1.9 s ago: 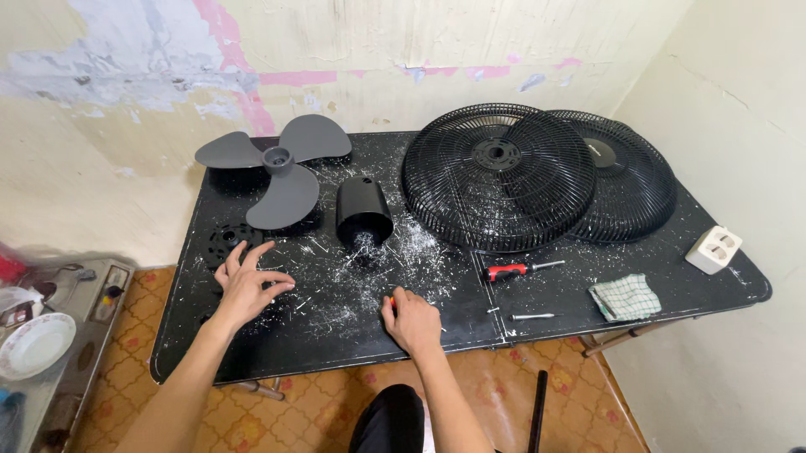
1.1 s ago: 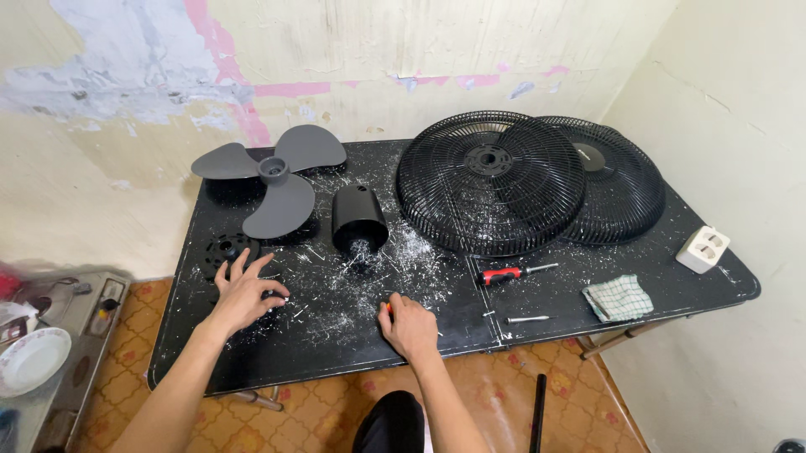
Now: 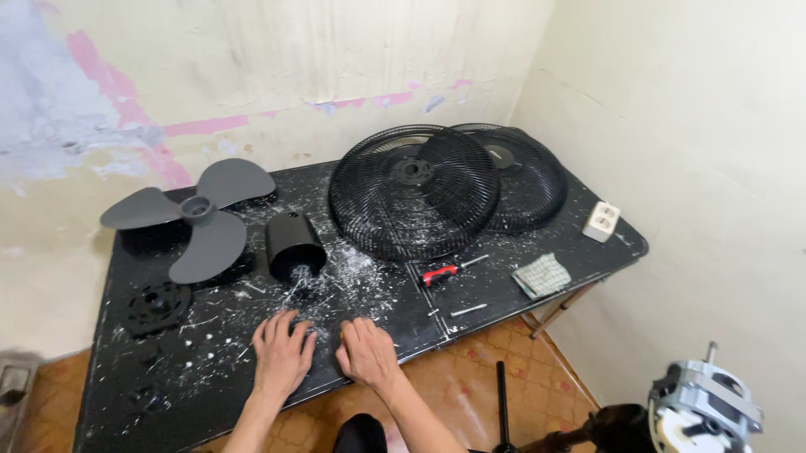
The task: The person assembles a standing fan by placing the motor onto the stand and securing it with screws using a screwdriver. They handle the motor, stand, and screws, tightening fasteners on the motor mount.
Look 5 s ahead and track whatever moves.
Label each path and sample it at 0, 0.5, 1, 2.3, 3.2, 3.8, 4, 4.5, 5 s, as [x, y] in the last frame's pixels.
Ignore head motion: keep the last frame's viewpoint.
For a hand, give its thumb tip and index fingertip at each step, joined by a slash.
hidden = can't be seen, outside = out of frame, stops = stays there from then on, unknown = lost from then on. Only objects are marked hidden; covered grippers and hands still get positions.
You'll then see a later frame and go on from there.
red and orange screwdriver: [438, 354] [542, 385] outside outside outside outside outside outside outside
fan motor on black stand: [703, 409] [703, 409] [703, 409] [712, 413] [713, 411] [713, 401] [716, 404] [715, 399] [724, 406]
left hand: [313, 335]/[306, 322] [324, 331]/[323, 324] outside outside/[698, 376] outside/[762, 429] outside outside/[726, 451] outside/[748, 450] outside/[752, 446]
right hand: [340, 343]/[343, 328] [532, 381]/[529, 370] outside outside/[746, 452] outside/[732, 450] outside/[686, 449] outside/[684, 443] outside/[682, 450] [669, 449]/[685, 428]

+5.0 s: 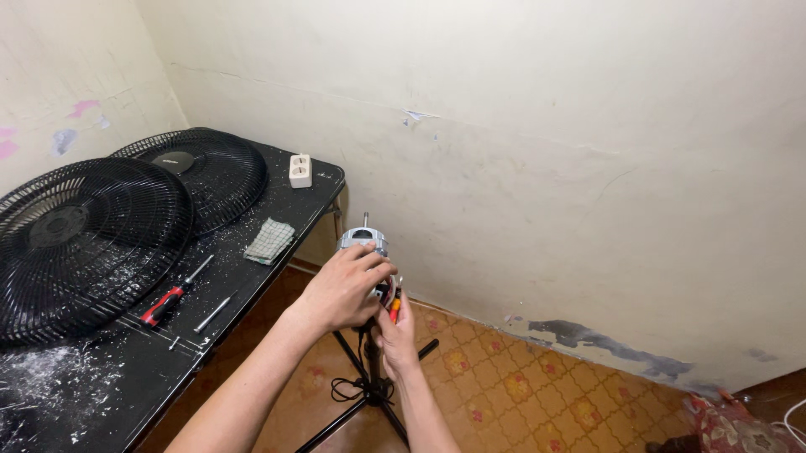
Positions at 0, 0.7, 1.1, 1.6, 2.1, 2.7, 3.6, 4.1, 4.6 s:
red and orange screwdriver: [395, 307] [400, 305] [405, 303] [441, 264] [429, 271] [428, 317] [397, 323] [409, 327] [414, 312]
fan motor on black stand: [364, 255] [363, 257] [364, 262] [361, 263] [361, 259] [366, 258] [362, 256] [361, 253] [332, 240]
black wired capacitor: [380, 292] [380, 293] [384, 296] [421, 262] [393, 267] [393, 267] [393, 267] [393, 267] hidden
left hand: [372, 300]/[390, 267] [371, 300]/[389, 270] [376, 291]/[358, 236] [380, 298]/[357, 248] [380, 297]/[356, 246] [376, 307]/[363, 242] [371, 314]/[325, 231] [381, 311]/[380, 289] [369, 275]/[330, 280]
right hand: [379, 304]/[386, 283] [391, 300]/[394, 288] [396, 293]/[398, 285] [423, 264]/[431, 255] [421, 272]/[416, 271] [430, 316]/[426, 293] [404, 317]/[393, 300] [409, 324]/[404, 304] [415, 319]/[413, 305]

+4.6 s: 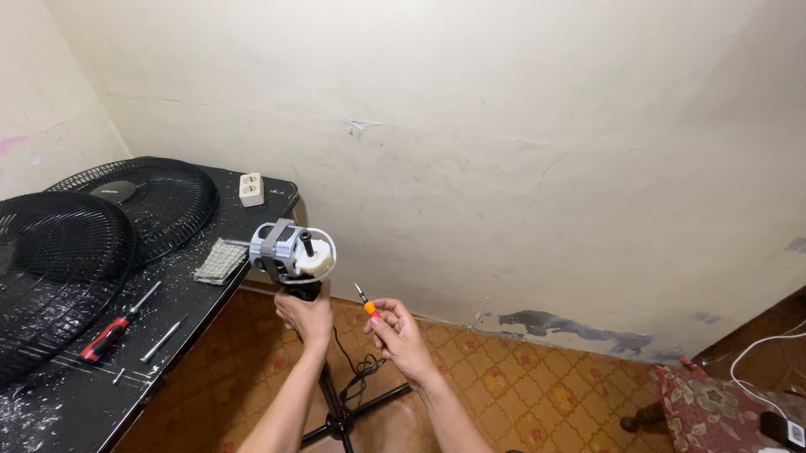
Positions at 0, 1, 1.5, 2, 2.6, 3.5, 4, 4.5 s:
red and orange screwdriver: [371, 311] [377, 303] [366, 305] [363, 307] [360, 318] [353, 312] stops
fan motor on black stand: [288, 252] [304, 274] [306, 277] [305, 278] [306, 288] [294, 282] stops
left hand: [329, 282]/[290, 291] [327, 300]/[266, 262] [332, 303]/[276, 270] [330, 306]/[275, 272] [331, 315]/[272, 282] [311, 331]/[289, 333] [344, 305]/[351, 311] [334, 310]/[342, 297]
right hand: [373, 318]/[371, 305] [389, 300]/[379, 300] [377, 292]/[369, 303] [368, 304]/[361, 311] [358, 324]/[361, 314] [365, 314]/[367, 303] [359, 327]/[360, 304] [375, 317]/[377, 307]

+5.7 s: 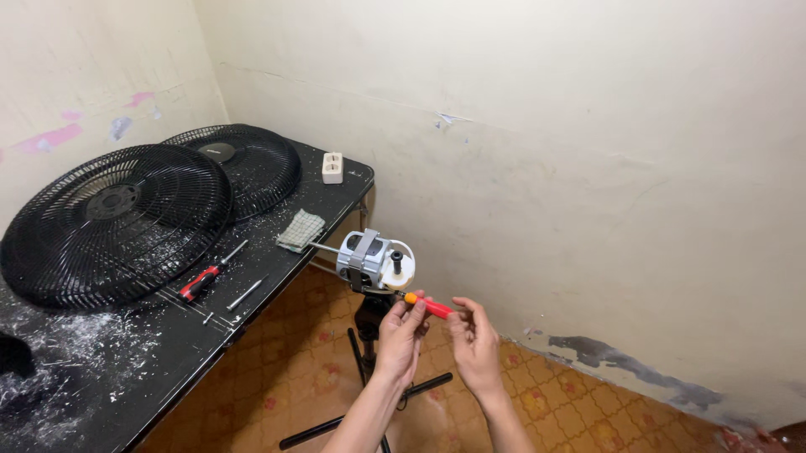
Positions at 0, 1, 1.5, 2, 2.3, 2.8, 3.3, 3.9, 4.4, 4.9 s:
red and orange screwdriver: [424, 305] [426, 308] [424, 309] [424, 304] [427, 306] [428, 305] [428, 302] [418, 300] [412, 294] [408, 291]
left hand: [418, 304]/[422, 294] [422, 308]/[424, 297] [419, 304]/[420, 294] [420, 303]/[418, 296] [420, 305]/[418, 294] [423, 301]/[421, 292] [370, 304]/[388, 295] [357, 300]/[390, 288] [352, 296]/[387, 286] [351, 296]/[386, 284]
right hand: [451, 316]/[454, 301] [453, 320]/[445, 313] [444, 328]/[446, 312] [444, 319]/[446, 306] [457, 305]/[443, 305] [441, 319]/[449, 301] [442, 312]/[437, 305] [423, 309]/[426, 296] [415, 303]/[420, 291] [410, 303]/[416, 283]

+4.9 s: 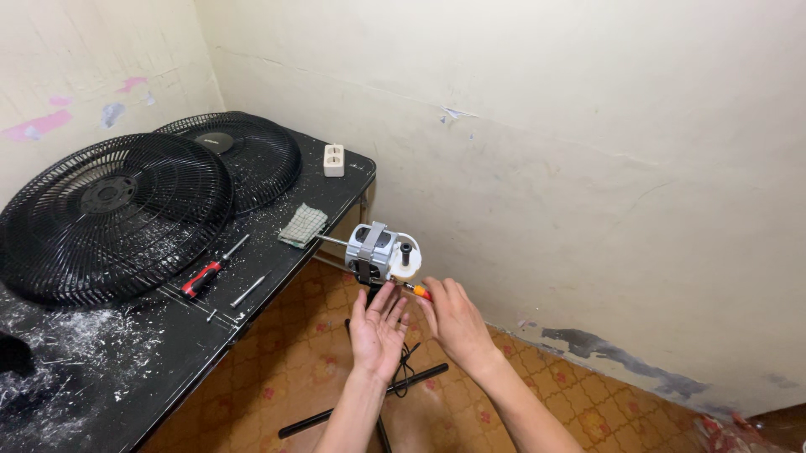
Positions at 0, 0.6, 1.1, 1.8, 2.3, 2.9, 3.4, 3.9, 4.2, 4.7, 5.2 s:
red and orange screwdriver: [419, 291] [417, 290] [415, 296] [434, 313] [435, 321] [436, 340] [444, 324] [407, 327] [353, 317] [259, 322] [153, 346]
small silver screw: hidden hidden hidden hidden hidden [411, 334] [390, 317] [354, 305] [315, 314] hidden hidden
left hand: [360, 294]/[394, 282] [384, 292]/[393, 281] [392, 285]/[395, 287] [399, 296]/[404, 296] [416, 311]/[422, 309] [384, 299]/[427, 292] [342, 272]/[394, 246] [300, 266]/[357, 235] [264, 274]/[323, 244] [180, 294]/[232, 263] [119, 360]/[133, 343]
right hand: [422, 303]/[428, 282] [421, 298]/[425, 286] [419, 304]/[422, 290] [425, 317]/[431, 300] [427, 325]/[421, 304] [423, 351]/[424, 332] [426, 317]/[421, 303] [390, 321]/[387, 307] [329, 322]/[331, 300] [236, 330]/[235, 310] [129, 358]/[120, 346]

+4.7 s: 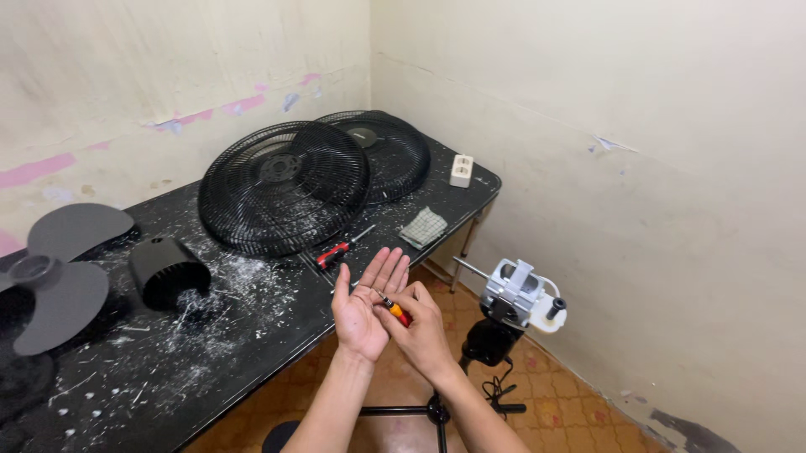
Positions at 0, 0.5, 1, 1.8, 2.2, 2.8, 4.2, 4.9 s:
red and orange screwdriver: [398, 312] [312, 303] [243, 332] [243, 330] [246, 329] [246, 328] [442, 335] [559, 375]
left hand: [343, 266]/[387, 250] [284, 305]/[294, 294] [170, 380]/[181, 374] [96, 438]/[92, 439] [93, 439]/[85, 444] [98, 439]/[87, 444] [207, 356]/[204, 364] [401, 345]/[396, 333]
right hand: [378, 312]/[380, 294] [293, 307]/[290, 295] [228, 341]/[228, 329] [237, 331]/[243, 324] [243, 332]/[247, 323] [245, 332]/[248, 325] [444, 340]/[440, 327] [563, 384]/[559, 365]

